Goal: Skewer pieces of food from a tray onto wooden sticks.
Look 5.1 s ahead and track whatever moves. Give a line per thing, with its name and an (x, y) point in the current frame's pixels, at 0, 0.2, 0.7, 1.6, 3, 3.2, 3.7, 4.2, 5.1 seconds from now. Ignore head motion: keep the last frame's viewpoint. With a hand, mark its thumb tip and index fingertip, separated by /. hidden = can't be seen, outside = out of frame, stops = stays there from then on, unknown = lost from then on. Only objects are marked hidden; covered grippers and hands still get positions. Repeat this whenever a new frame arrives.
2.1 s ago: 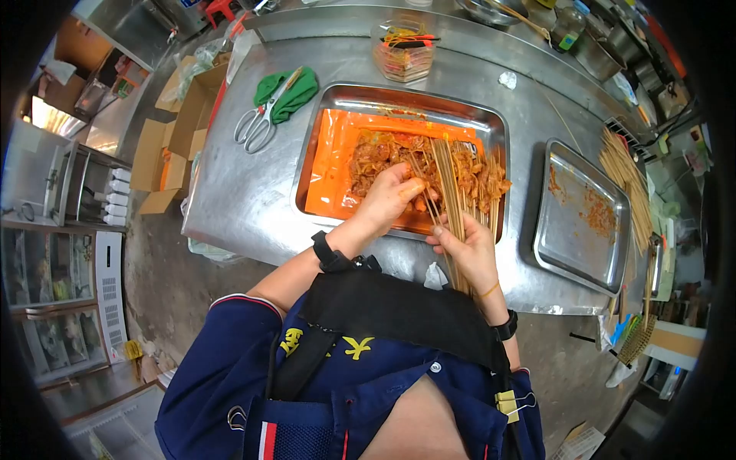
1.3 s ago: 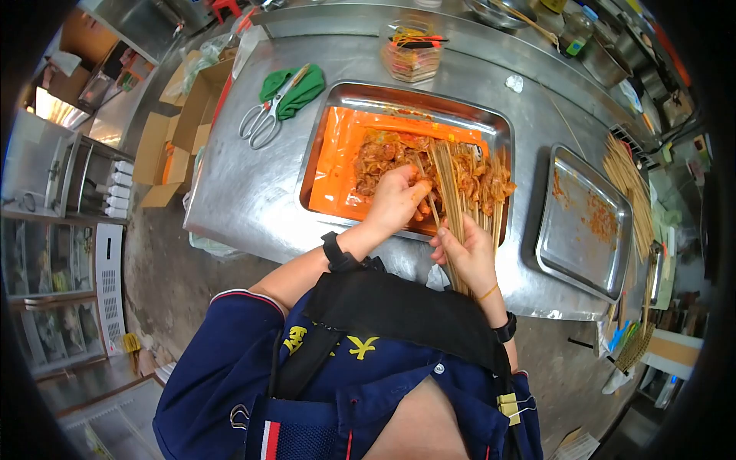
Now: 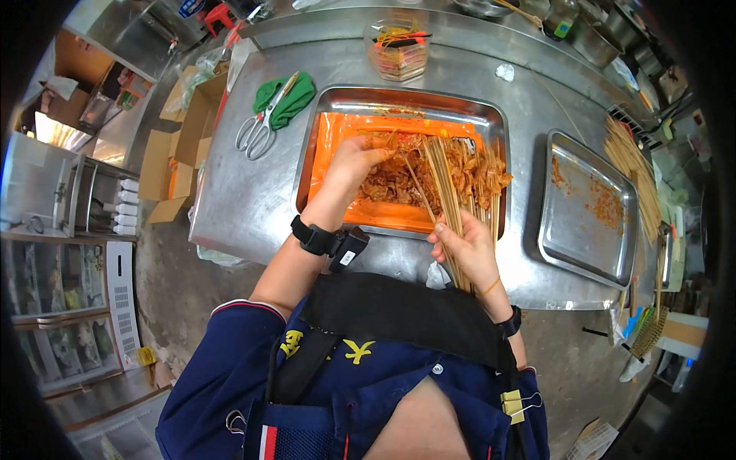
bundle of wooden skewers: (450, 207) (448, 207) (446, 206) (444, 207) (447, 207) (448, 206) (452, 204) (473, 203) (446, 204)
single wooden skewer: (424, 199) (422, 200) (420, 200) (420, 202) (425, 203) (427, 204) (434, 206) (452, 214) hidden
piece of orange marinated meat: (388, 147) (390, 145) (391, 138) (399, 162) (408, 163) (414, 173) (423, 180) (446, 167) hidden
left hand: (392, 149)/(394, 146) (392, 145)/(395, 144) (387, 136)/(394, 142) (399, 153)/(405, 151) (404, 156)/(406, 147) (416, 174)/(419, 167) (420, 173)/(423, 162) (448, 164)/(443, 144) (426, 169)/(430, 171)
right hand: (440, 225)/(438, 222) (439, 225)/(437, 223) (436, 227)/(435, 224) (434, 227)/(435, 223) (436, 225)/(436, 223) (437, 224)/(437, 221) (442, 223)/(442, 222) (469, 218)/(472, 216) (439, 222)/(436, 222)

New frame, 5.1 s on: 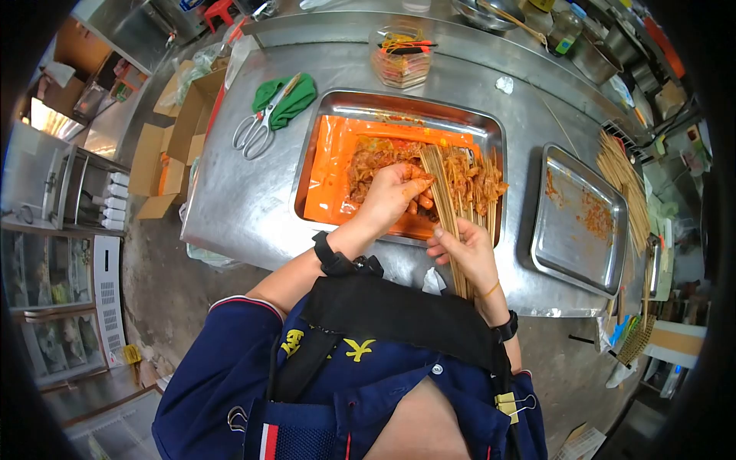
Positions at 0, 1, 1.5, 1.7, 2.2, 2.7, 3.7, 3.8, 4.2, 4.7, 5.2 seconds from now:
piece of orange marinated meat: hidden hidden hidden hidden hidden (372, 154) (395, 167) (396, 166) (397, 160) stops
left hand: (429, 178)/(432, 180) (432, 191)/(431, 196) (421, 182)/(423, 182) (410, 176)/(410, 174) (372, 156)/(378, 146) (372, 162)/(374, 161) (402, 161)/(405, 154) (399, 161)/(402, 154) (399, 154)/(403, 146) (400, 155)/(407, 152) (399, 154)/(412, 153)

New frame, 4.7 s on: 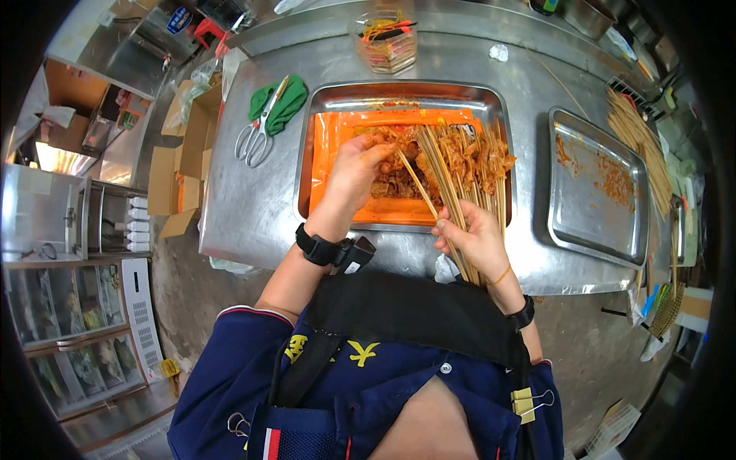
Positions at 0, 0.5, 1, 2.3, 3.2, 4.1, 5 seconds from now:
single wooden skewer: (422, 191) hidden hidden (415, 192) (421, 198) (423, 198) (434, 201)
piece of orange marinated meat: (391, 145) (387, 143) (389, 141) (388, 145) (398, 155) (402, 156) (419, 168)
left hand: (389, 142)/(396, 138) (388, 141)/(402, 137) (383, 140)/(396, 138) (383, 138)/(384, 132) (391, 142)/(390, 140) (396, 151)/(397, 144) (417, 164)/(415, 152)

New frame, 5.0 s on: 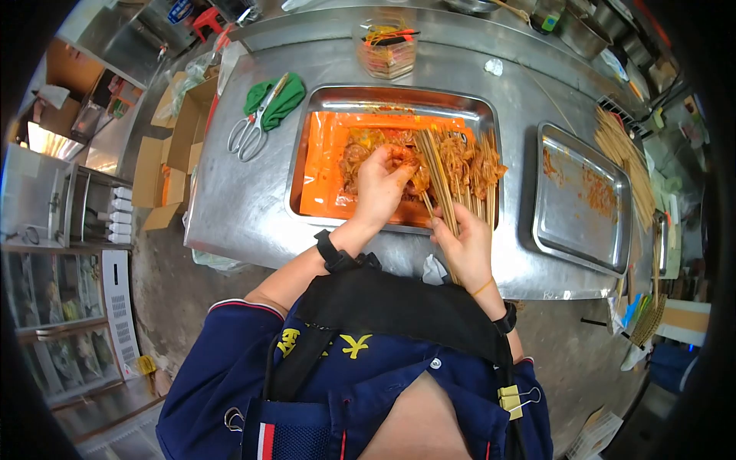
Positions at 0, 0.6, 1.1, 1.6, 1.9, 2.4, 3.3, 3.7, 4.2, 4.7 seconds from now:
piece of orange marinated meat: (414, 169) (423, 150) hidden hidden hidden hidden hidden hidden hidden hidden
piece of orange marinated meat: hidden hidden hidden hidden hidden (371, 158) (381, 135) (381, 130) (399, 154) (392, 156)
left hand: (413, 165)/(411, 154) (429, 152)/(427, 142) (420, 162)/(422, 164) (410, 165)/(412, 161) (349, 152)/(351, 147) (377, 161)/(375, 155) (382, 133)/(384, 128) (383, 130)/(384, 121) (396, 151)/(395, 141) (384, 139)/(388, 134)

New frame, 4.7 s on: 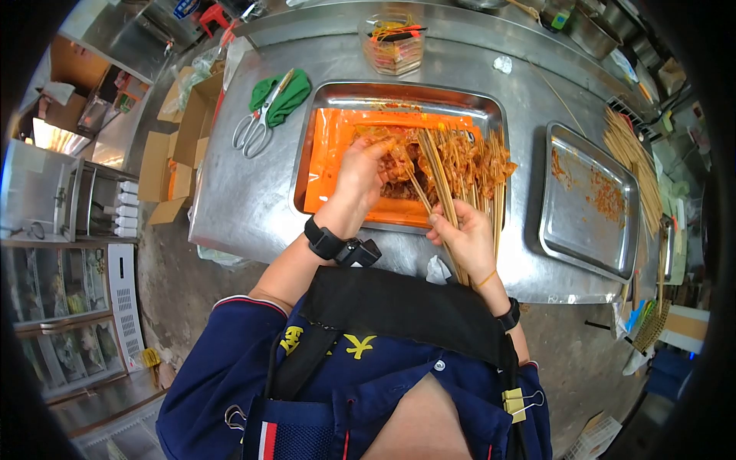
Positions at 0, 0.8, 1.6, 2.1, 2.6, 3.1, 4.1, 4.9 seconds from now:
piece of orange marinated meat: (397, 155) (404, 157) (419, 170) (429, 148) hidden hidden hidden hidden
left hand: (389, 138)/(393, 132) (397, 148)/(395, 137) (414, 160)/(412, 154) (435, 151)/(436, 148) (421, 164)/(424, 166) (413, 166)/(415, 163) (417, 164)/(418, 160) (414, 161)/(407, 141)

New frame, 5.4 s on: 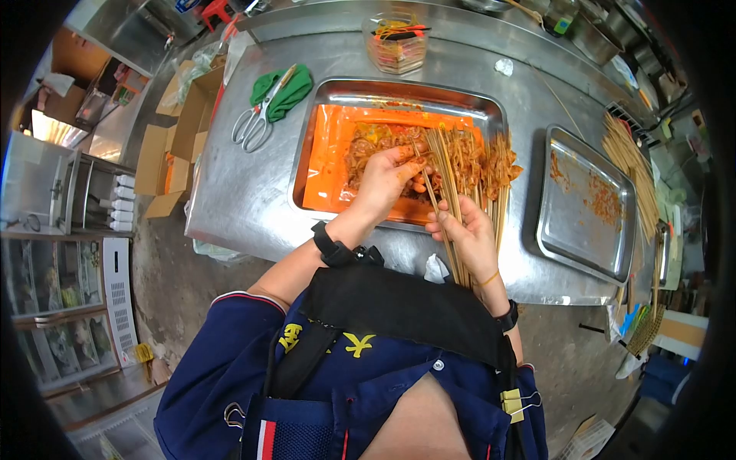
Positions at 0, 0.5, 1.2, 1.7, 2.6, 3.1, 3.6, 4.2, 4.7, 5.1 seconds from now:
piece of orange marinated meat: hidden hidden (365, 159) (380, 151) (393, 135) (388, 140) hidden hidden hidden hidden
piece of orange marinated meat: hidden hidden hidden hidden hidden hidden hidden (385, 152) (395, 127) (396, 126)
left hand: (420, 160)/(425, 148) (374, 144)/(377, 136) (367, 171)/(365, 165) (375, 148)/(382, 145) (392, 132)/(401, 129) (388, 134)/(395, 137) (385, 189)/(381, 177) (383, 158)/(387, 152) (397, 128)/(401, 123) (400, 127)/(404, 125)

